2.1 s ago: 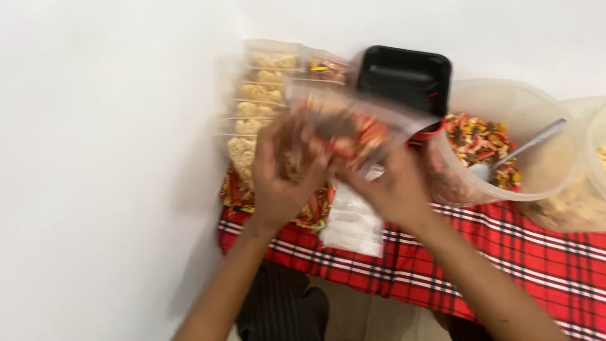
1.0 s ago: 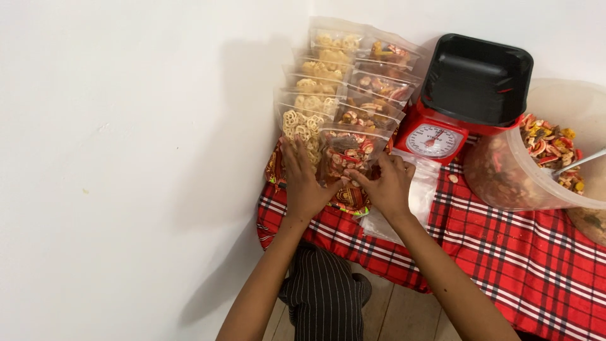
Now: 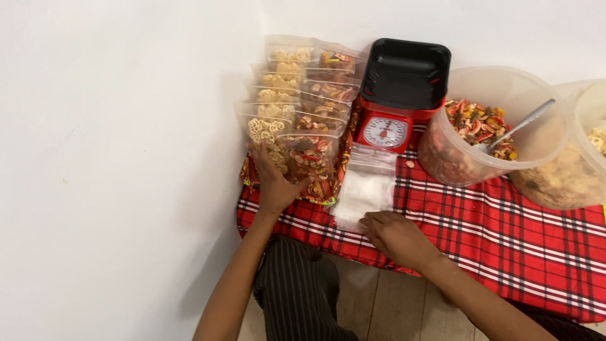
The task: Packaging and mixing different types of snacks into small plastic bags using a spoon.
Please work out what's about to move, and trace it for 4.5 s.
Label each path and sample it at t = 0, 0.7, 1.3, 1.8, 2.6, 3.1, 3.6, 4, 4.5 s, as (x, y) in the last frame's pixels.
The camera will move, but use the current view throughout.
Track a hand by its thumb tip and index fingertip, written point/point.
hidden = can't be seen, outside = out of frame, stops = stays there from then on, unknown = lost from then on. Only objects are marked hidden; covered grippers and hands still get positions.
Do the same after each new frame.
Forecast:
clear plastic zip bag: (366, 188) (463, 196) (453, 228) (467, 224) (437, 188) (480, 183) (494, 202) (473, 193) (482, 188)
left hand: (314, 177)/(260, 138) (382, 216)/(369, 185) (432, 226)/(427, 235) (480, 242)/(449, 248) (426, 223)/(417, 226) (485, 236)/(448, 228) (478, 245)/(476, 174) (445, 235)/(465, 172) (469, 237)/(462, 160)
right hand: (368, 235)/(363, 224) (478, 188)/(471, 181) (459, 231)/(455, 234) (461, 270)/(454, 263) (435, 221)/(441, 224) (460, 205)/(449, 194) (456, 211)/(453, 214) (439, 227)/(446, 227) (442, 215)/(434, 211)

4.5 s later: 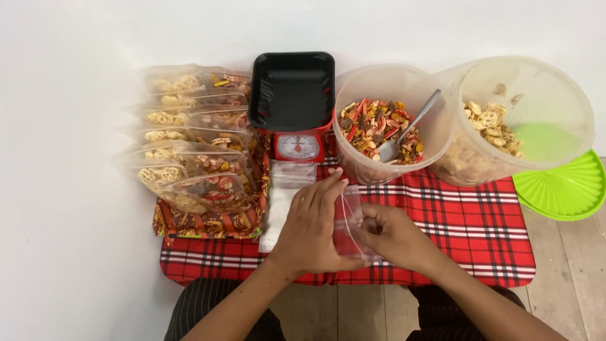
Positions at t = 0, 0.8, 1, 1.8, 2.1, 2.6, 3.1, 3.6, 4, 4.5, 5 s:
clear plastic zip bag: (352, 224) (340, 217) (346, 222) (343, 217) stops
metal spoon: (410, 128) (401, 138) (405, 128) (528, 132) (525, 148) (508, 132) (514, 137) (523, 127) (499, 133) (490, 127) (506, 127)
left hand: (369, 259)/(347, 182) (356, 251)/(335, 185) (358, 255)/(341, 187) (365, 248)/(337, 175) (363, 246)/(333, 177) (354, 248)/(333, 176) (362, 243)/(334, 178) (362, 245)/(335, 178) stops
right hand: (351, 233)/(343, 230) (409, 111)/(428, 120) (412, 111)/(416, 117) (546, 125)/(532, 120) (546, 133)/(535, 136) (507, 138)/(502, 134) (526, 130)/(516, 130) (550, 123)/(536, 120) (506, 127)/(503, 126) (498, 122)/(490, 121) (518, 122)/(508, 122)

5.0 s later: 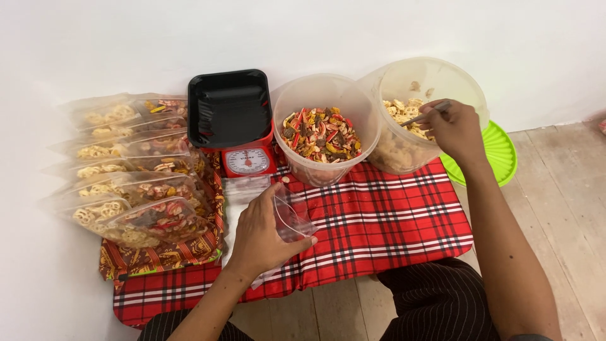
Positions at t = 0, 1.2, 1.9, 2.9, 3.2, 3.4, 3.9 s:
clear plastic zip bag: (293, 216) (287, 210) stops
metal spoon: (420, 117) (425, 112) (295, 198) (429, 127) (428, 127) (438, 122) (440, 116)
left hand: (314, 246)/(280, 184) (312, 229)/(270, 178) (309, 232)/(263, 177) (310, 228)/(262, 174) (312, 229)/(265, 176) stops
right hand: (428, 111)/(421, 112) (447, 103)/(437, 105) (311, 201)/(303, 193) (439, 124)/(430, 124) (439, 123)/(428, 128) (452, 111)/(445, 115) (467, 103)/(461, 99)

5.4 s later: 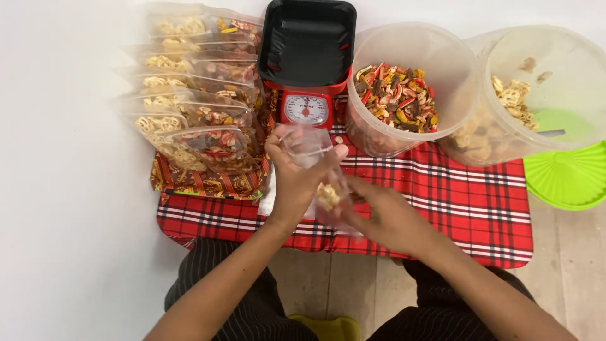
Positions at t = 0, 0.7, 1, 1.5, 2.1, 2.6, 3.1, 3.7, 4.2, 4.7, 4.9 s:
clear plastic zip bag: (322, 180) (353, 149) (355, 153) (362, 169) (373, 169) (372, 170) (365, 180) (367, 156) (368, 151) (369, 140) (367, 143)
left hand: (346, 157)/(289, 127) (342, 168)/(341, 142) (340, 166)/(343, 150) (352, 174)/(357, 164) (365, 210)/(362, 172) (348, 207)/(346, 157) (355, 194)/(358, 182) (355, 192)/(358, 182) (355, 190)/(358, 181) (357, 184)/(360, 171) (356, 183)/(357, 175)
right hand: (342, 215)/(333, 181) (361, 174)/(350, 165) (358, 183)/(351, 173) (360, 171)/(357, 156) (373, 161)/(370, 156) (365, 183)/(360, 174) (366, 187)/(360, 176) (372, 176)/(367, 171) (366, 175)/(360, 171) (366, 180)/(356, 174) (367, 180)/(359, 170)

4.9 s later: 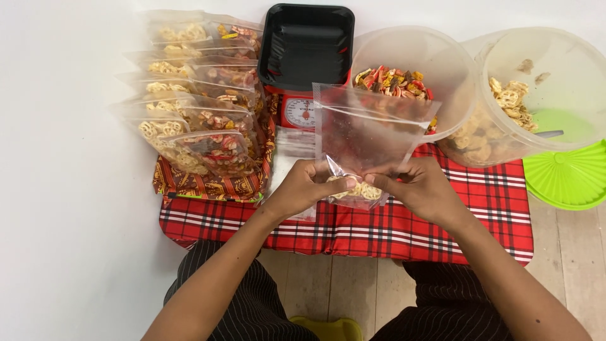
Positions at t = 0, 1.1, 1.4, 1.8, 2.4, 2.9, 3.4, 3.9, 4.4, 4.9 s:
clear plastic zip bag: (366, 145) (331, 168) (329, 175) (337, 180) (332, 183) (330, 181) (337, 181) (337, 178) (333, 178) (338, 177)
metal spoon: (546, 134) (546, 134) (546, 134) (546, 134) (530, 119) (518, 108) (530, 101) (559, 93) (572, 96) (428, 122)
left hand: (357, 185)/(357, 176) (359, 184)/(295, 119) (367, 193)/(303, 121) (364, 197)/(326, 122) (352, 207)/(325, 137) (358, 201)/(320, 126) (363, 201)/(327, 125) (364, 194)/(327, 125) (361, 186)/(324, 125) (363, 198)/(324, 128)
right hand: (368, 181)/(360, 172) (346, 195)/(350, 191) (339, 213)/(348, 208) (421, 185)/(416, 164) (510, 134)/(512, 126) (534, 99)/(525, 100) (551, 90)/(538, 93) (598, 83)/(579, 89) outside (473, 100)/(453, 105)

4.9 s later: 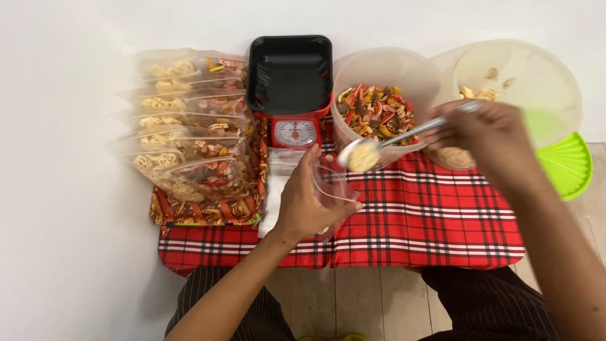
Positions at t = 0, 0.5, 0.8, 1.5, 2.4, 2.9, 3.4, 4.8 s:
metal spoon: (409, 134) (508, 83) (506, 108) (490, 101) (532, 106) (544, 105) (408, 145) (535, 92)
right hand: (448, 110)/(431, 116) (558, 77)/(541, 82) (520, 104)/(512, 101) (510, 91)/(500, 93) (570, 95)/(555, 99) (596, 98)/(582, 100) (441, 125)/(428, 128) (577, 81)/(559, 85)

